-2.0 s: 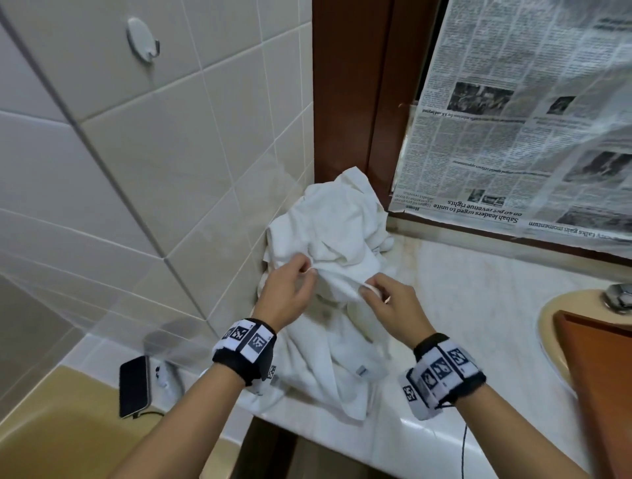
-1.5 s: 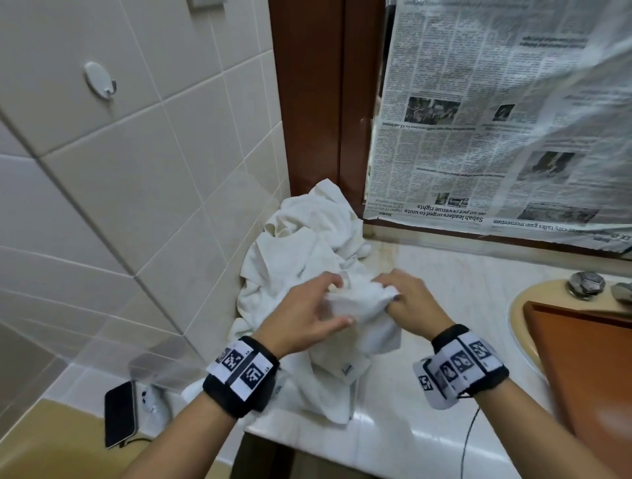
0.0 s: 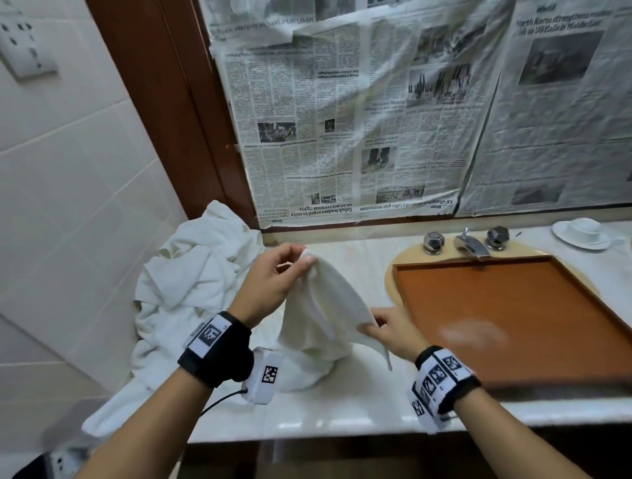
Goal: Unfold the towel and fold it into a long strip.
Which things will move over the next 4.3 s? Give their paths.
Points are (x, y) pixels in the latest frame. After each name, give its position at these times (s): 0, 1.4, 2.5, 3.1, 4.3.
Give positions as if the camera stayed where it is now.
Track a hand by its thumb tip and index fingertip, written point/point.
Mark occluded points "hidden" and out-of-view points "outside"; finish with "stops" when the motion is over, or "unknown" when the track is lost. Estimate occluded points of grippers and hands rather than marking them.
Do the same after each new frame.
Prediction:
white hand towel: (318, 321) (318, 468) (343, 360) (325, 321) (330, 308)
left hand: (311, 258)/(311, 263) (287, 405)/(286, 407) (233, 250)/(232, 251) (246, 225)/(243, 227) (285, 255)/(278, 247)
right hand: (358, 325)/(374, 335) (362, 393)/(374, 408) (445, 235)/(448, 241) (390, 207)/(398, 216) (369, 241)/(371, 238)

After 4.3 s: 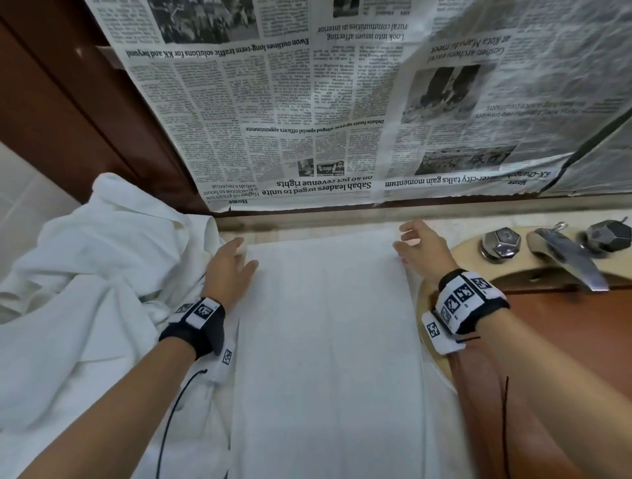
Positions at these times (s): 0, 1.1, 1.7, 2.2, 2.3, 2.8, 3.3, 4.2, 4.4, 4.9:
white hand towel: (329, 360) (329, 429) (332, 432) (336, 435) (338, 445) (340, 435) (347, 447) (341, 449) (344, 450) (339, 465)
left hand: (255, 262)/(242, 244) outside/(316, 439) (336, 478)/(328, 436) outside/(355, 442) outside/(364, 449) outside/(368, 452) outside/(384, 468) outside/(382, 472) outside/(383, 474) outside/(317, 426)
right hand: (397, 243)/(399, 236) (422, 464)/(441, 444) (493, 476)/(496, 475) outside outside outside outside outside outside outside

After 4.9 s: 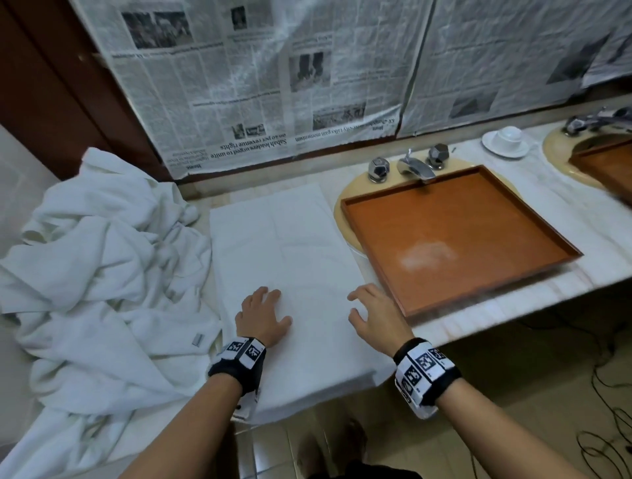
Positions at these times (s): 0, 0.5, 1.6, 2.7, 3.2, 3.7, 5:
white hand towel: (291, 294) (289, 281) (285, 265) (286, 262) (280, 261) (292, 256) (296, 257)
left hand: (289, 317)/(277, 291) (268, 271)/(255, 250) (239, 216)/(228, 209) (248, 215)/(242, 202) (284, 198)/(278, 191) (324, 191)/(312, 189) (303, 178)/(299, 177)
right hand: (353, 309)/(348, 299) (306, 262)/(307, 242) (288, 209)/(293, 198) (300, 201)/(303, 189) (326, 227)/(331, 224) (336, 235)/(341, 232) (337, 212)/(338, 218)

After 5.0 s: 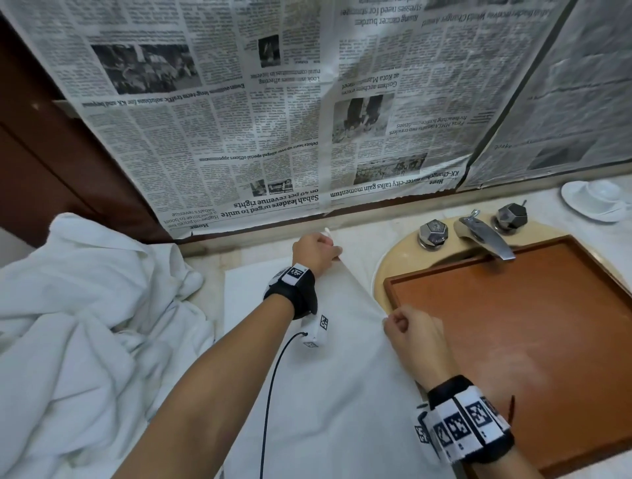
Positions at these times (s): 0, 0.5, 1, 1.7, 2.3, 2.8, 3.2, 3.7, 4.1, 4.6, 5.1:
white hand towel: (326, 375) (255, 399) (260, 372) (275, 375) (296, 358) (293, 364) (280, 376) (276, 371) (279, 374) (279, 362) (277, 353)
left hand: (339, 250)/(334, 249) (235, 280)/(232, 277) (221, 292)/(222, 291) (217, 283)/(215, 286) (254, 276)/(247, 283) (258, 312)/(257, 315) (264, 309)/(258, 314) (240, 312)/(239, 313) (242, 310)/(237, 311) (252, 291)/(257, 277) (261, 288)/(261, 269)
right hand: (388, 319)/(389, 327) (263, 405)/(260, 382) (236, 412)/(235, 392) (286, 309)/(283, 287) (300, 301)/(301, 277) (291, 397)/(302, 400) (271, 381)/(280, 388) (246, 406)/(248, 406) (247, 436)/(251, 426) (269, 320)/(273, 301) (274, 308)/(276, 284)

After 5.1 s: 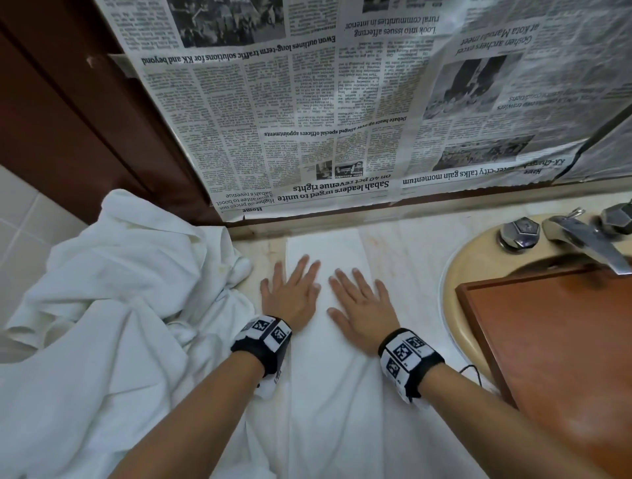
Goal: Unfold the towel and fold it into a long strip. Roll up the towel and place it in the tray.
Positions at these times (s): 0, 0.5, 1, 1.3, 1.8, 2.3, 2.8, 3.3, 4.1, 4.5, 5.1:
white hand towel: (333, 356) (337, 369) (351, 378) (354, 397) (363, 423) (361, 422) (360, 435) (361, 411) (358, 389) (360, 415) (368, 440)
left hand: (316, 282)/(315, 260) (308, 328)/(304, 298) (319, 327)/(315, 299) (321, 359)/(320, 334) (321, 375)/(316, 341) (320, 376)/(315, 343) (311, 376)/(310, 345) (335, 385)/(325, 348) (329, 356)/(322, 323) (329, 411)/(317, 372) outside/(319, 470)
right hand: (333, 308)/(332, 278) (361, 361)/(352, 325) (361, 354)/(365, 331) outside/(356, 461) outside outside outside (355, 399)/(350, 352) (372, 386)/(367, 354) (396, 448)/(389, 397) outside

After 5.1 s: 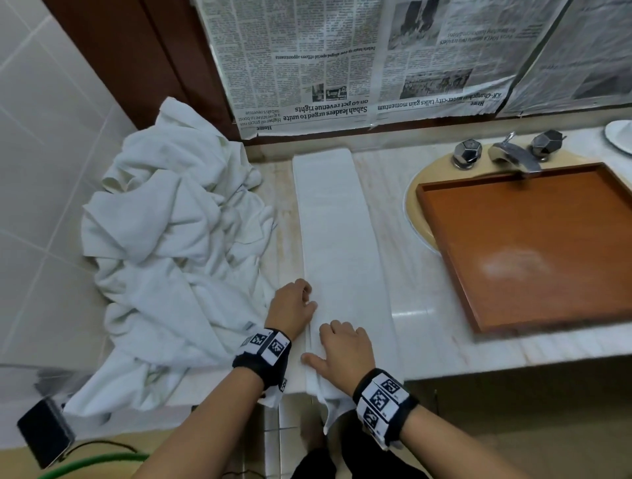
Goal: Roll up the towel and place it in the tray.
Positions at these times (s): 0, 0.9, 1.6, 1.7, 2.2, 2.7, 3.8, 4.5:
white hand towel: (343, 269) (337, 272) (334, 272) (336, 272) (338, 272) (346, 273) (335, 237) (338, 236)
left hand: (313, 301)/(309, 293) (303, 297)/(302, 307) (325, 329)/(323, 308) (328, 332)/(325, 307) (328, 345)/(326, 317) (331, 279)/(320, 258) (317, 227)/(311, 208) (310, 264)/(302, 246)
right hand: (305, 353)/(327, 351) (298, 359)/(309, 353) (341, 343)/(341, 322) (337, 342)/(336, 317) (352, 356)/(352, 328) (356, 282)/(352, 256) (349, 224)/(350, 208) (370, 259)/(370, 240)

